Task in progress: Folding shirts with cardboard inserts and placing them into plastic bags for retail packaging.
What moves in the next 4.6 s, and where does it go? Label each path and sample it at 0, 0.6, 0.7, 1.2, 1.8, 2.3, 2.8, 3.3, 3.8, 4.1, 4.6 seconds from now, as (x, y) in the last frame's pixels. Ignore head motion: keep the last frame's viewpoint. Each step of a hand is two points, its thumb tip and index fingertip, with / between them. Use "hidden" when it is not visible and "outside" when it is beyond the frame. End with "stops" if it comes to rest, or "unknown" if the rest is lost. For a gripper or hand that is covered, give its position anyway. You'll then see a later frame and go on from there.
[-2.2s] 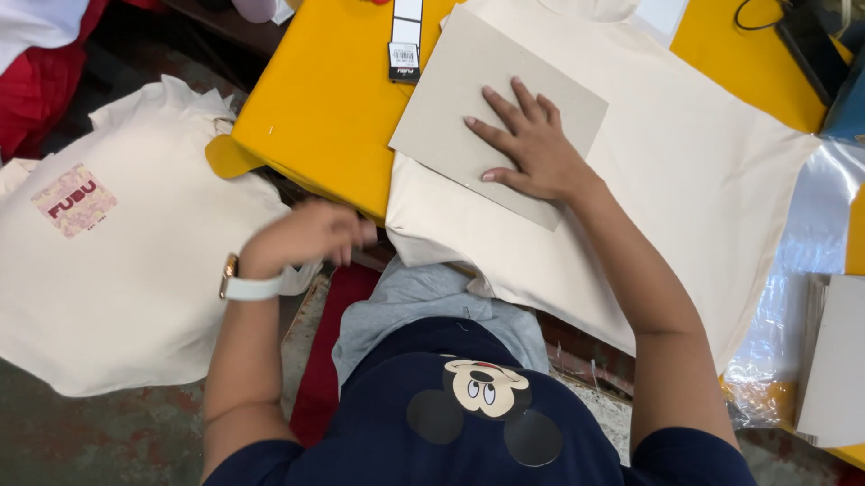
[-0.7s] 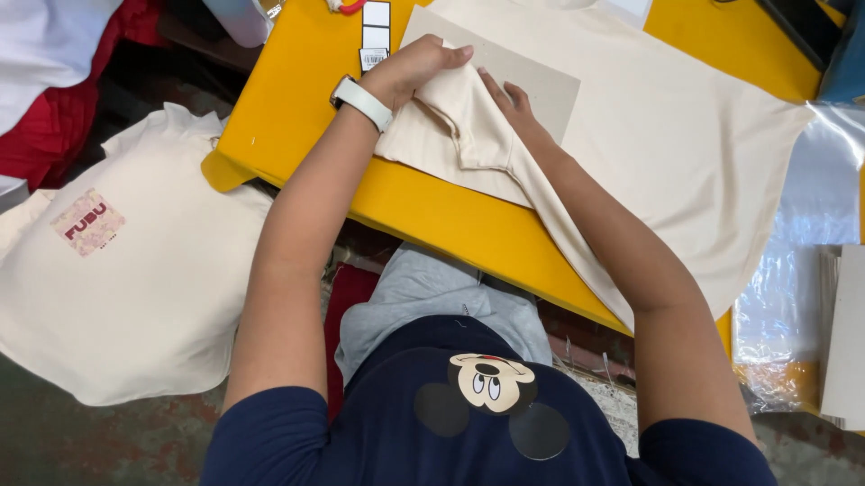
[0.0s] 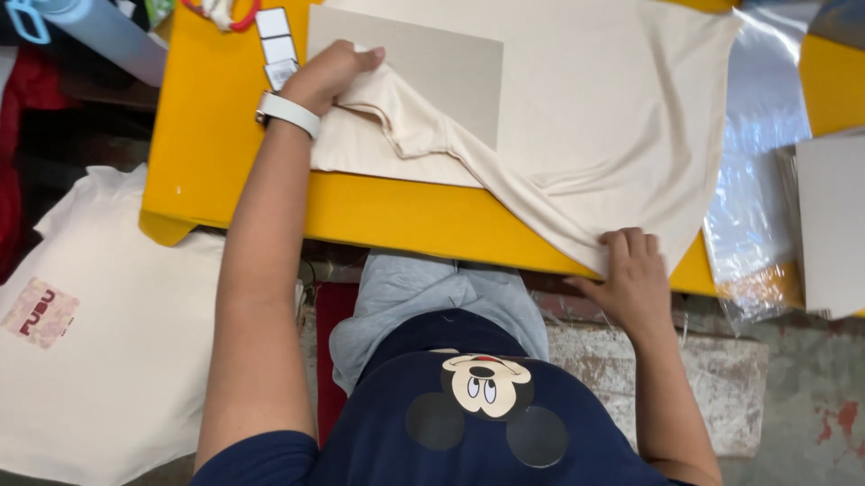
cream T-shirt with hang tag: (541, 108) (526, 91) (524, 90) (524, 93) (540, 85) (537, 109) (544, 111) (547, 76) (524, 95) (528, 106) (532, 105)
left hand: (384, 46)/(366, 58) (383, 39)/(367, 54) (383, 39)/(369, 54) (381, 38)/(366, 54) (386, 52)/(375, 61) (347, 43)/(321, 35) (309, 120)/(276, 94) (375, 73)/(356, 29) (372, 83)/(356, 38) (373, 75)/(358, 36) (374, 74)/(356, 24)
right hand: (576, 277)/(606, 239) (730, 134)/(732, 136) (725, 130)/(723, 138) (731, 157)/(739, 162) (442, 132)/(439, 134) (383, 102)/(368, 95) (385, 102)/(368, 96) outside (398, 154)/(405, 154) (378, 118)/(396, 84) (410, 139)/(411, 138)

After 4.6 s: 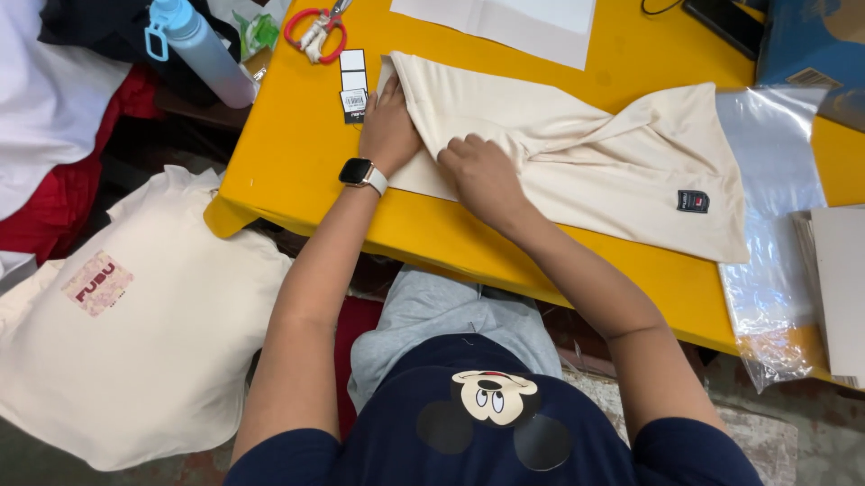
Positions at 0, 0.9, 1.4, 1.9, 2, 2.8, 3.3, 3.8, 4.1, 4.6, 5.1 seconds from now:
cream T-shirt with hang tag: (561, 155) (555, 164) (538, 159) (547, 160) (547, 160) (567, 154) (545, 165) (556, 157) (555, 159) stops
left hand: (428, 119)/(419, 80) (478, 129)/(458, 75) (479, 123)/(462, 78) (478, 123)/(460, 78) (479, 121)/(461, 76) (425, 127)/(450, 119) (458, 121)/(458, 72) (445, 102)/(428, 56) (441, 108)/(440, 110) (407, 50)/(394, 49) (474, 137)/(471, 103)
right hand: (453, 171)/(454, 170) (453, 213)/(431, 196) (693, 108)/(691, 97) (786, 184)/(778, 165) (765, 150)/(766, 129) (559, 189)/(544, 176) (520, 119)/(535, 95) (488, 120)/(474, 108) (466, 119)/(458, 103) (441, 153)/(442, 107) (512, 135)/(487, 101)

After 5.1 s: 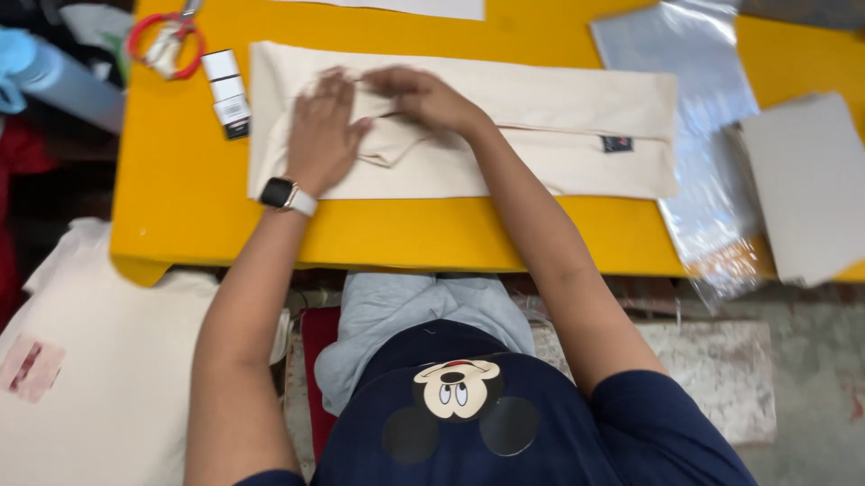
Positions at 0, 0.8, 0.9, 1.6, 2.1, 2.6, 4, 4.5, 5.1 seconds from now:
cream T-shirt with hang tag: (466, 131) (423, 124) (404, 123) (298, 118) (479, 136) (467, 139) (460, 125) (461, 117) (551, 78)
left hand: (370, 120)/(359, 82) (362, 124)/(345, 84) (363, 127)/(347, 87) (313, 132)/(309, 105) (406, 101)/(416, 93) (412, 46)/(395, 49) (406, 51)/(390, 53) (407, 26)/(378, 23) (481, 99)/(452, 89)
right hand: (412, 109)/(375, 76) (608, 95)/(614, 83) (529, 63)/(544, 23) (413, 59)/(412, 55) (563, 197)/(570, 193) (523, 65)/(539, 69) (529, 50)/(537, 54) (527, 38)/(547, 26) (650, 65)/(673, 52)

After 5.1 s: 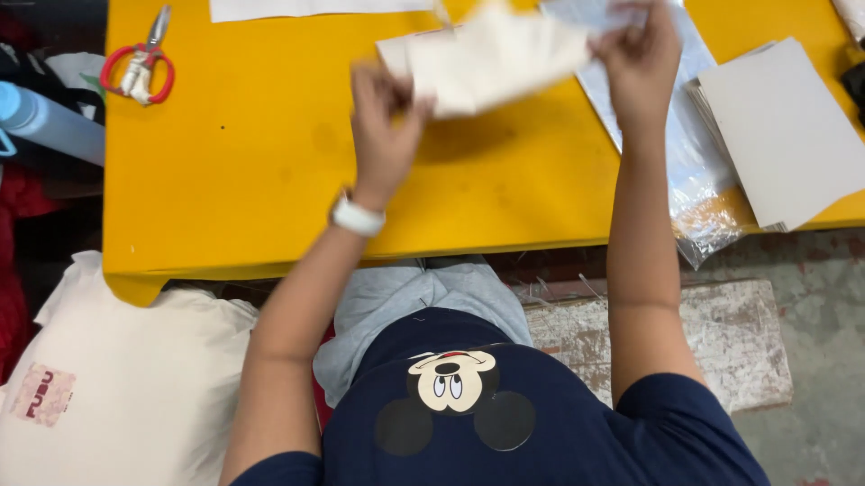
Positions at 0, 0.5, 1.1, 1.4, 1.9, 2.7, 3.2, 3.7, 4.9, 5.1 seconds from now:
cream T-shirt with hang tag: (493, 57) (475, 130) (464, 112) (440, 101) (435, 91) (434, 94) (456, 95) (455, 96) (455, 117) (456, 119)
left hand: (427, 86)/(396, 80) (442, 213)/(463, 217) (458, 166)/(458, 164) (431, 157)/(433, 157) (448, 194)/(459, 181) (518, 147)/(504, 152) (504, 193)/(498, 174) (402, 182)/(400, 173) (377, 200)/(370, 188) (402, 199)/(400, 169)
right hand: (592, 33)/(611, 16) (498, 231)/(500, 213) (453, 206)/(455, 178) (432, 179)/(428, 163) (494, 169)/(476, 162) (535, 138)/(533, 131) (534, 173)/(521, 171) (408, 170)/(417, 171) (548, 178)/(561, 169) (530, 173)/(527, 175)

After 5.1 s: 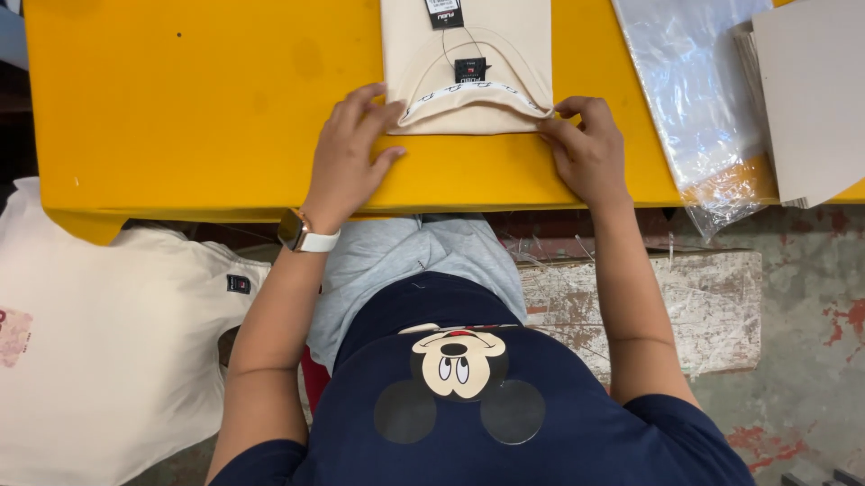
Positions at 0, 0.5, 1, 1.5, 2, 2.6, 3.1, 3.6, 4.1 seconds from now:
cream T-shirt with hang tag: (468, 51) (469, 46) (472, 33) (472, 23) (545, 107) (609, 93) (517, 92) (513, 86) (498, 78)
white tissue paper sheet: outside outside outside outside outside (388, 4) (353, 9) (352, 14) (363, 29)
left hand: (398, 145)/(397, 110) (401, 137)/(405, 123) (403, 154)/(400, 117) (461, 119)/(482, 80) outside (416, 148)/(420, 109) (340, 109)/(338, 70) (339, 109)/(334, 65) (308, 59)/(299, 48)
right hand: (545, 125)/(542, 127) (569, 127)/(580, 120) (546, 141)/(561, 127) (547, 152)/(545, 136) (571, 156)/(584, 137) (655, 139)/(654, 107) (576, 104)/(568, 83) (579, 91)/(597, 64) (490, 123)/(497, 92)

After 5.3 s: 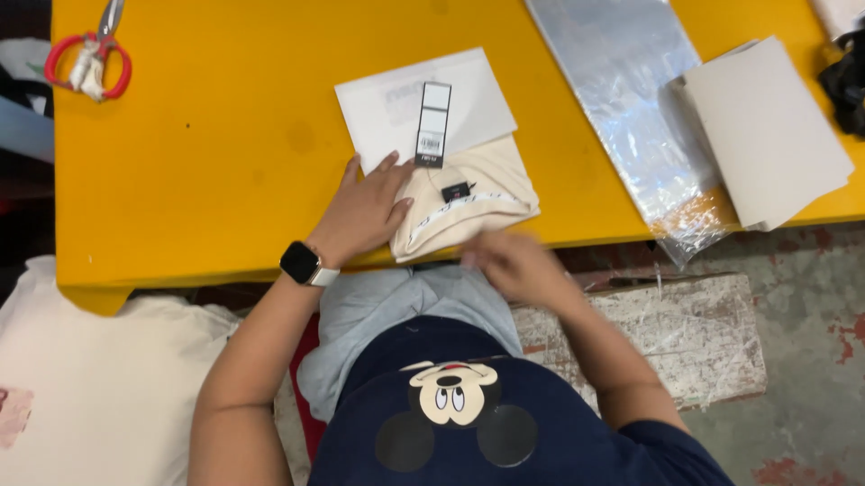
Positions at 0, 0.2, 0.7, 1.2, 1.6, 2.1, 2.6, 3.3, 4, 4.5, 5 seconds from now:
cream T-shirt with hang tag: (449, 175) (444, 179) (447, 181) (449, 182) (448, 200) (445, 216) stops
white tissue paper sheet: (426, 108) (423, 113) (433, 112) (433, 118) (434, 140) (432, 157) stops
clear plastic bag: (629, 108) (629, 108) (629, 108) (629, 108) (630, 98) (624, 94) outside (355, 17) (340, 19) (338, 13) outside
left hand: (412, 205)/(413, 170) (414, 208)/(417, 174) (452, 126)/(429, 82) (455, 126)/(430, 86) (457, 150)/(432, 108) (453, 163)/(431, 123) (423, 118)/(400, 68) (366, 55)/(352, 32) (350, 72)/(356, 65) (309, 35)/(313, 37) (326, 9)/outside
right hand: (467, 260)/(458, 247) (466, 171)/(464, 130) (469, 155)/(468, 132) (453, 85)/(465, 54) (560, 35)/(552, 34) (576, 14)/outside outside (445, 45)/(433, 37) (407, 80)/(401, 54) (425, 23)/(409, 15) (452, 8)/(436, 6)

